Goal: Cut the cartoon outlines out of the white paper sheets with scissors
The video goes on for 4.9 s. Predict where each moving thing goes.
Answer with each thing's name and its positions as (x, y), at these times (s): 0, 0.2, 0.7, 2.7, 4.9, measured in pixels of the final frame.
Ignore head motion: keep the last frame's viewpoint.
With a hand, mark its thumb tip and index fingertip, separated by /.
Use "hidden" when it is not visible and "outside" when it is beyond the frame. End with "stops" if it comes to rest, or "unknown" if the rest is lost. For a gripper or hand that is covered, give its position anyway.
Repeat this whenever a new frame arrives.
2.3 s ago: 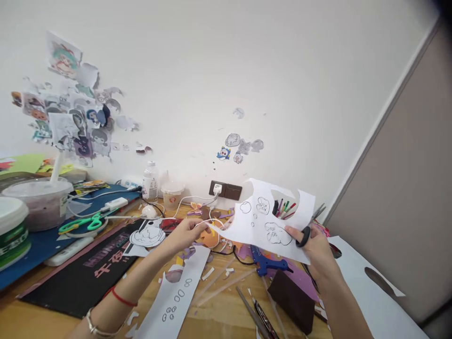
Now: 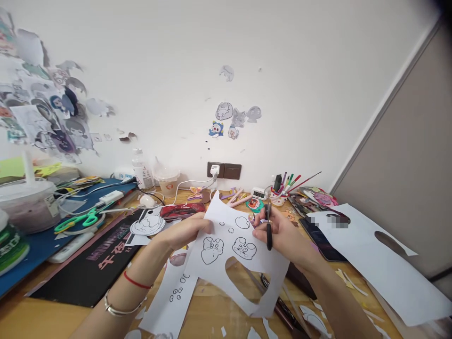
white paper sheet with cartoon outlines: (228, 252) (227, 255) (235, 253) (233, 227) (190, 228)
black-handled scissors: (269, 226) (266, 230) (271, 226) (307, 223) (251, 254)
left hand: (220, 222)/(221, 230) (224, 222)/(229, 222) (224, 224)/(227, 218) (254, 232)/(258, 241) (220, 220)/(219, 249)
right hand: (252, 232)/(260, 222) (251, 234)/(258, 224) (255, 228)/(264, 218) (280, 211)/(290, 215) (246, 254)/(232, 255)

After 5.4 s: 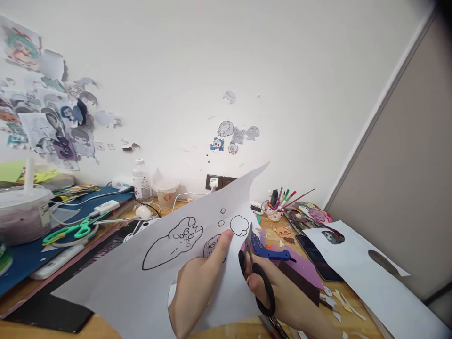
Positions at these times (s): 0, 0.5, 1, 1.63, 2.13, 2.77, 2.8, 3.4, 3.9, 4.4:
white paper sheet with cartoon outlines: (191, 252) (183, 255) (182, 252) (179, 253) (181, 250) (185, 256) (185, 256) (192, 259) (185, 258) (180, 256)
black-handled scissors: (252, 266) (252, 264) (253, 265) (254, 267) (256, 269) (257, 268) (257, 267) (264, 262) (268, 271) (266, 281)
left hand: (226, 238)/(223, 277) (220, 238)/(211, 284) (214, 242)/(208, 282) (223, 233)/(209, 292) (224, 240)/(213, 295) unknown
right hand: (248, 276)/(233, 280) (241, 281)/(246, 289) (246, 298)/(249, 300) (247, 296)/(248, 297) (257, 304)/(259, 300) (248, 298)/(247, 290) (248, 298)/(247, 290) (244, 283)/(242, 279) (257, 311)/(264, 298) (256, 325)/(264, 302)

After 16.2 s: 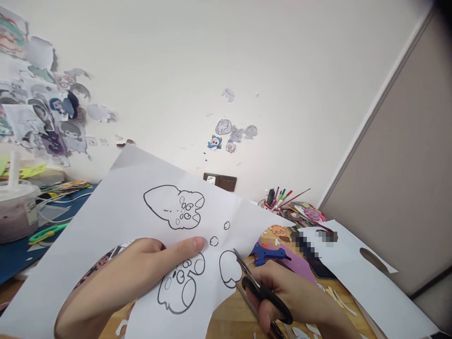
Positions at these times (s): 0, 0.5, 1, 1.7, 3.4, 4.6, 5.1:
white paper sheet with cartoon outlines: hidden (173, 238) (177, 244) (179, 242) hidden hidden (168, 216)
black-handled scissors: (251, 282) (256, 291) (253, 302) (253, 305) (253, 292) (252, 286) (268, 266)
right hand: (247, 336)/(265, 312) outside/(271, 320) outside/(263, 332) outside/(270, 331) outside/(261, 329) (249, 321)/(258, 324) unknown

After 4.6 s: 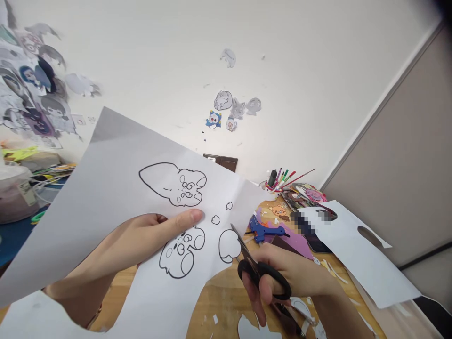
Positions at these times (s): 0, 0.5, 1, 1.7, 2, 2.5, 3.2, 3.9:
white paper sheet with cartoon outlines: hidden (161, 196) (193, 214) (236, 180) (240, 187) (219, 194) (241, 204) (242, 207)
black-handled scissors: (252, 264) (269, 245) (286, 227) (294, 219) (274, 233) (240, 248) (245, 255) (247, 263)

